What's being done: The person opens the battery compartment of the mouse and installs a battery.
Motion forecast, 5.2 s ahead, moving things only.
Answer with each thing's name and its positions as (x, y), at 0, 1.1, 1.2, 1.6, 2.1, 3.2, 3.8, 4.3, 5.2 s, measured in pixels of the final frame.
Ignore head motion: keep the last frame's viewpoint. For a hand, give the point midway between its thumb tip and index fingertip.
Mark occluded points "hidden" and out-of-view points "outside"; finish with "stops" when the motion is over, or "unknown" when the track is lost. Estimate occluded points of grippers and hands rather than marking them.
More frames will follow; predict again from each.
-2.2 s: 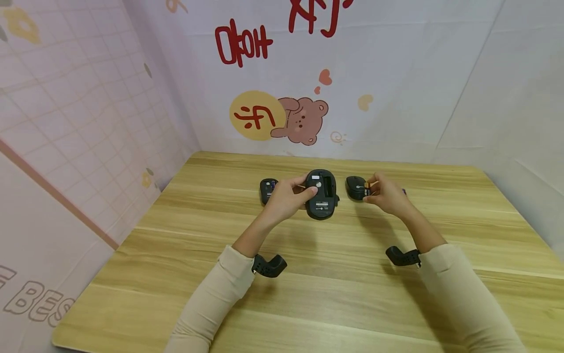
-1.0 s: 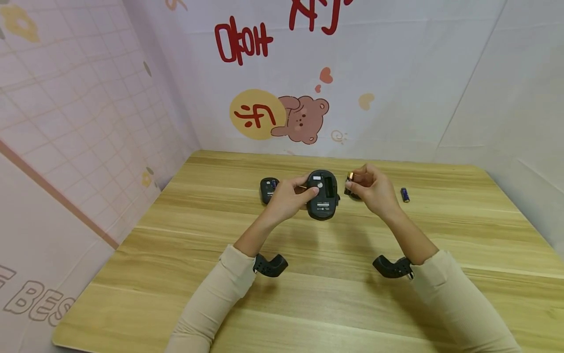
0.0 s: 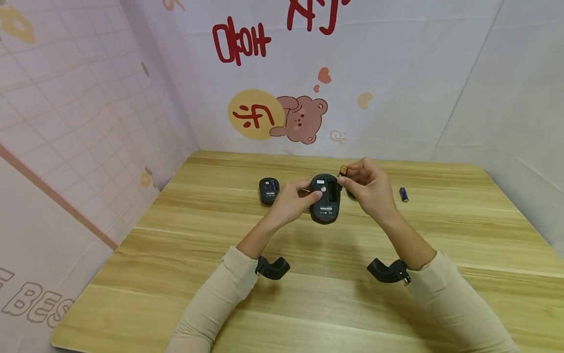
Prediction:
black and gold battery: (341, 176) (336, 182) (336, 182) (337, 183) (335, 187) stops
right hand: (344, 176) (337, 180) (336, 180) stops

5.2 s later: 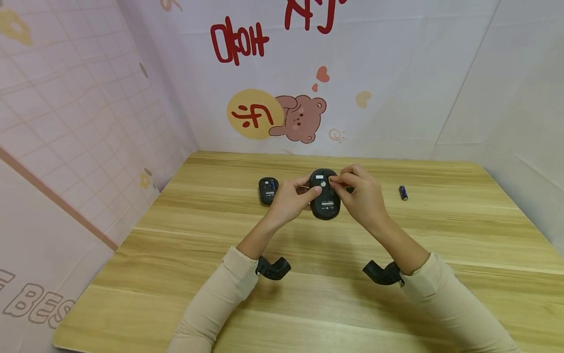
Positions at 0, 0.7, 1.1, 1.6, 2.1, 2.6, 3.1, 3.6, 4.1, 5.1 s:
black wireless mouse: (324, 194) (320, 194) (316, 188) (312, 184) (313, 193) (313, 194) (311, 194) (310, 194) (305, 192) (305, 192)
black and gold battery: (331, 185) (326, 186) (322, 180) (318, 178) (317, 189) stops
left hand: (321, 181) (317, 181) (312, 175) (311, 172) (310, 184) (310, 188) (308, 190) (306, 184) (331, 175) (355, 193)
right hand: (333, 183) (359, 176) (369, 177) (370, 182) (378, 184) (374, 187) (373, 187) (374, 177) (360, 179) (362, 187)

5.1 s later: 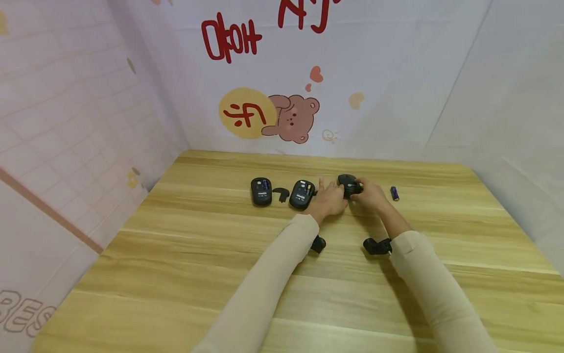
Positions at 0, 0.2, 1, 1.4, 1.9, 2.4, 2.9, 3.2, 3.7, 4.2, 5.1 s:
black wireless mouse: (349, 185) (349, 186) (349, 180) (343, 176) (341, 176) (336, 186) (333, 197) stops
curved black battery cover: hidden hidden hidden (346, 168) (346, 163) (340, 168) (339, 180) (339, 179) (340, 178) (342, 172) (346, 165)
left hand: (348, 194) (348, 195) (343, 180) (342, 169) (340, 165) (334, 172) (334, 184) stops
right hand: (355, 188) (356, 190) (356, 179) (351, 170) (349, 164) (345, 173) (340, 186) (341, 186) (342, 185) (344, 182) (348, 178)

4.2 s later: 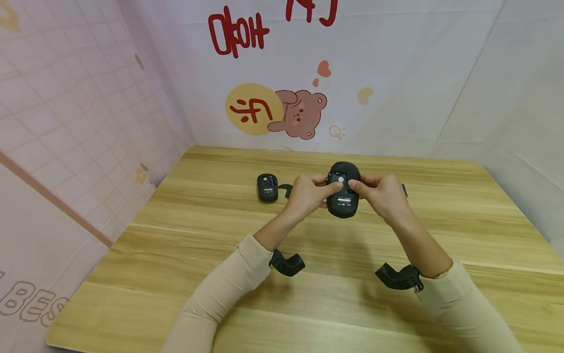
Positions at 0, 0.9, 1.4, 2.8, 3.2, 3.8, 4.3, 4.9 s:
black wireless mouse: (343, 193) (344, 194) (342, 194) (336, 191) (329, 185) (326, 186) (327, 187) (331, 188)
curved black battery cover: (350, 169) (354, 161) (351, 160) (373, 145) (379, 153) (384, 180) (378, 196) (377, 197)
left hand: (341, 179) (342, 179) (339, 180) (332, 178) (324, 171) (322, 172) (323, 173) (326, 175)
right hand: (352, 179) (357, 175) (355, 171) (376, 155) (385, 162) (393, 186) (388, 204) (388, 206)

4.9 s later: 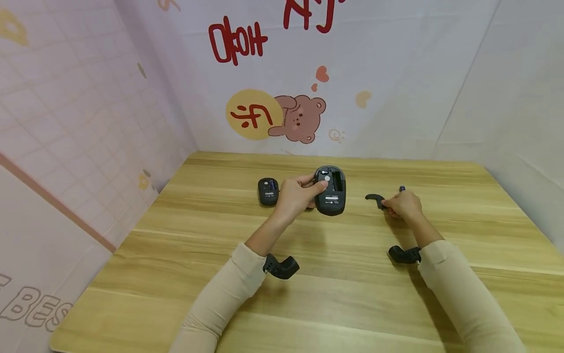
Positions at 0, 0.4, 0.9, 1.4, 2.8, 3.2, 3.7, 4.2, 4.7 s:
blue battery: (402, 190) (402, 190) (402, 190) (403, 193) (367, 170) (354, 171) (345, 175) (340, 182) (337, 185)
right hand: (388, 208) (390, 203) (404, 183) (406, 190) (372, 166) (358, 168) (349, 172) (343, 177) (340, 180)

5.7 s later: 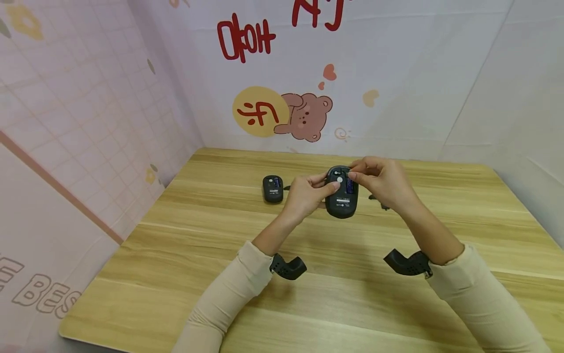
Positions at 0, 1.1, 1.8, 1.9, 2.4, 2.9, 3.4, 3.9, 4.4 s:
black wireless mouse: (341, 192) (339, 193) (338, 194) (338, 195) (338, 201) (346, 194) (358, 193) (361, 197) (361, 198)
blue battery: (349, 182) (346, 186) (346, 187) (346, 188) (345, 194) (354, 188) (364, 186) (367, 193) (367, 194)
left hand: (337, 177) (337, 178) (337, 179) (338, 179) (335, 186) (345, 182) (356, 181) (359, 187) (359, 193)
right hand: (352, 176) (349, 180) (348, 182) (348, 183) (346, 182) (374, 186) (391, 197) stops

